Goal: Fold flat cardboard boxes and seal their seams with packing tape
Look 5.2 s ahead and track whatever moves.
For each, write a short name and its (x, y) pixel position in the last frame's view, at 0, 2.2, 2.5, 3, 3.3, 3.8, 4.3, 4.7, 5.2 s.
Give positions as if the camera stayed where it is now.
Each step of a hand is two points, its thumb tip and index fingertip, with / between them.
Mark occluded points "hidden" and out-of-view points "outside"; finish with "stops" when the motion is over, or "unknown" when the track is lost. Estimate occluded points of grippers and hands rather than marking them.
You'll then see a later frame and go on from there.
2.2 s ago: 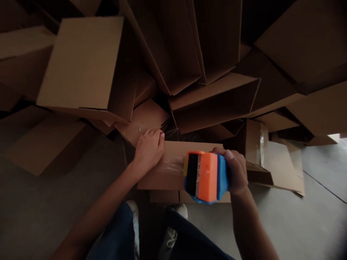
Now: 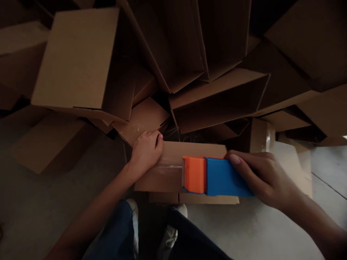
blue and orange tape dispenser: (218, 176) (296, 175) (277, 173) (252, 174) (251, 177) (250, 173) (249, 174) (250, 173) (247, 176)
left hand: (161, 136)/(162, 140) (159, 136)/(161, 138) (160, 136)/(161, 138) (160, 136)/(160, 141) (169, 135)/(162, 144) stops
right hand: (228, 159)/(238, 176) (299, 176)/(304, 169) (278, 174)/(284, 174) (250, 184)/(252, 169) (245, 186)/(251, 171) (244, 181)/(251, 172) (244, 179)/(252, 170) (243, 179)/(250, 170) (238, 183)/(250, 175)

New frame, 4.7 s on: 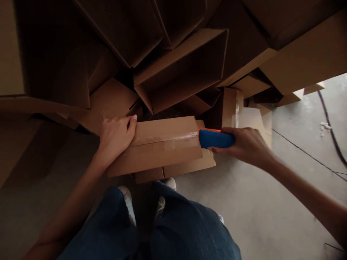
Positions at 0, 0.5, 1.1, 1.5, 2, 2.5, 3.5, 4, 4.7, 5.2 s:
narrow brown cardboard box: (157, 145) (157, 145) (157, 145) (156, 144) (150, 148) (148, 148) (152, 148) (150, 152) (153, 152) (155, 152)
blue and orange tape dispenser: (216, 139) (215, 142) (215, 141) (215, 138) (225, 137) (241, 137) (216, 136) (218, 128) (206, 143) (206, 143)
left hand: (136, 117)/(134, 128) (136, 118)/(135, 128) (136, 118)/(134, 128) (134, 118)/(131, 125) (128, 121)/(124, 127) (128, 121)/(123, 128) (134, 119)/(129, 127) (131, 121)/(127, 127) (132, 122)/(129, 127) (134, 121)/(132, 128)
right hand: (210, 144)/(217, 136) (207, 149)/(217, 140) (207, 146)/(218, 138) (208, 143)/(220, 137) (228, 145)/(229, 138) (246, 145)/(246, 137) (211, 145)/(220, 134) (212, 131)/(220, 131) (221, 132)/(219, 122) (143, 124)/(130, 109)

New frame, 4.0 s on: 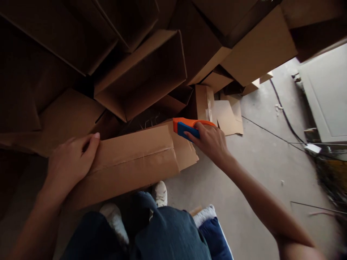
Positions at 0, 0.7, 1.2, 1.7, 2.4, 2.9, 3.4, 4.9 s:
narrow brown cardboard box: (127, 165) (130, 164) (128, 166) (117, 175) (125, 167) stops
blue and orange tape dispenser: (190, 129) (183, 145) stops
right hand: (186, 132)/(194, 130) (194, 132)/(192, 122) (104, 142)/(89, 126) (61, 168)/(48, 146) (103, 162)/(113, 131) (102, 160)/(114, 144) (121, 156)/(109, 135) (103, 167)/(110, 129)

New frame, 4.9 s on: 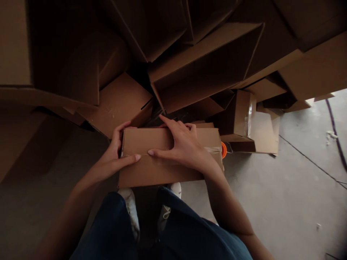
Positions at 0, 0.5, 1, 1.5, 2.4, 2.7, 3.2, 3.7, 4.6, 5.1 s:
left hand: (142, 153)/(131, 122) (146, 150)/(132, 124) (134, 152)/(136, 126) (134, 147)/(134, 129) (135, 150)/(135, 129) (140, 153)/(135, 130) (141, 151)/(135, 130) (140, 151)/(135, 130) (144, 150)/(134, 129) (143, 150)/(133, 129)
right hand: (149, 151)/(157, 116) (151, 152)/(157, 117) (160, 148)/(159, 115) (160, 148)/(159, 117) (167, 145)/(159, 116) (160, 151)/(155, 119) (182, 138)/(207, 102) (200, 147)/(204, 131) (216, 145)/(208, 131) (208, 155)/(203, 135)

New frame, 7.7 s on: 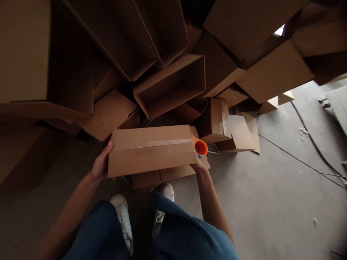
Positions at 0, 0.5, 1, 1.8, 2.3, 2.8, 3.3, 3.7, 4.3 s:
narrow brown cardboard box: (152, 150) (152, 150) (152, 150) (174, 124) (161, 146) (160, 154) (189, 140) (201, 83) outside
left hand: (114, 138)/(120, 134) (115, 142)/(120, 138) (120, 144)/(119, 136) (130, 165)/(101, 129) (110, 143)/(122, 159) (118, 153)/(126, 162) (123, 162)/(123, 168) (147, 174)/(149, 167) (151, 181)/(152, 170)
right hand: (183, 143)/(174, 137) (196, 138)/(188, 133) (190, 140)/(183, 136) (262, 145)/(240, 126) (223, 136)/(193, 145) (196, 151)/(204, 166) (243, 153)/(246, 183) unknown

